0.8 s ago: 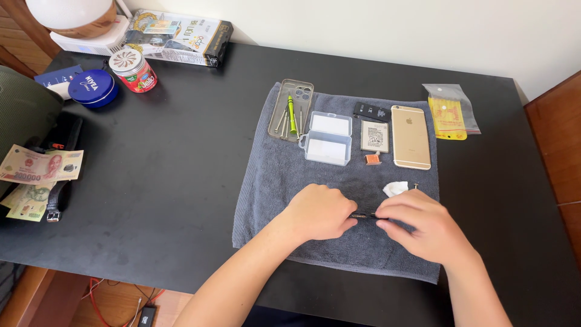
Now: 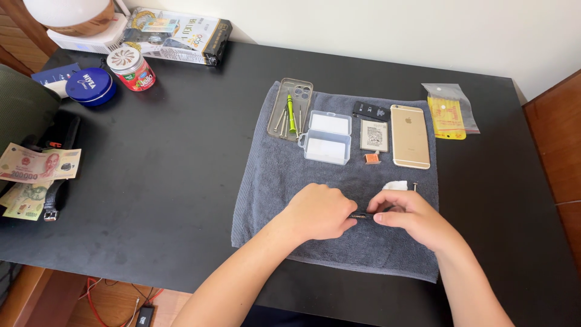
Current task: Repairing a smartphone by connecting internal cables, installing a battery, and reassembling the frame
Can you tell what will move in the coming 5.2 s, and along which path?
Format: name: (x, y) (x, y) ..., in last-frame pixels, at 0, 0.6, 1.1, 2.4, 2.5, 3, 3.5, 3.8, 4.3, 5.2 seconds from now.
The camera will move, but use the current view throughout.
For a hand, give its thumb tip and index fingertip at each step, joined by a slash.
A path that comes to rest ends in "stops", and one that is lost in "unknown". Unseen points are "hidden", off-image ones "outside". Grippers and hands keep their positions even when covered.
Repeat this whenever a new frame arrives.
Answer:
left hand: (352, 219)/(339, 217) (353, 214)/(342, 214) (355, 209)/(347, 213) (357, 211)/(349, 211) (355, 211)/(346, 213) (355, 207)/(342, 215) (359, 215)/(347, 214) (359, 209)/(348, 216) (364, 199)/(354, 214) (373, 207)/(365, 221)
right hand: (375, 218)/(368, 215) (374, 215)/(366, 212) (367, 217)/(361, 209) (362, 217)/(363, 210) (362, 219)/(362, 210) (361, 223)/(359, 217) (361, 222)/(361, 220) (366, 220)/(367, 222) (378, 217)/(371, 222) (371, 219)/(377, 222)

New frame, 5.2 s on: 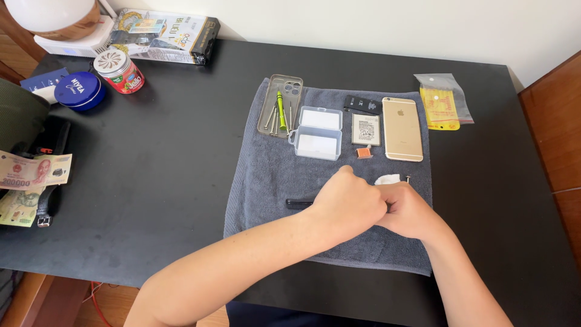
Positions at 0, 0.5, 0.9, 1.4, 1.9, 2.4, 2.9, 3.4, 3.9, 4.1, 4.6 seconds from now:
left hand: (364, 201)/(356, 216) (348, 200)/(346, 203) (343, 205)/(348, 200) (345, 202)/(350, 202) (341, 206)/(348, 203) (340, 209)/(339, 203) (342, 208)/(340, 205) (342, 211)/(341, 206) (341, 204)/(341, 198) (341, 203)/(342, 197) (342, 203)/(340, 205)
right hand: (364, 213)/(371, 216) (366, 207)/(355, 205) (366, 208)/(352, 200) (365, 209)/(351, 199) (364, 210)/(351, 201) (362, 211)/(350, 204) (361, 213)/(350, 204) (359, 205)/(373, 215) (356, 207)/(366, 203) (356, 208)/(368, 201) (361, 207)/(354, 201)

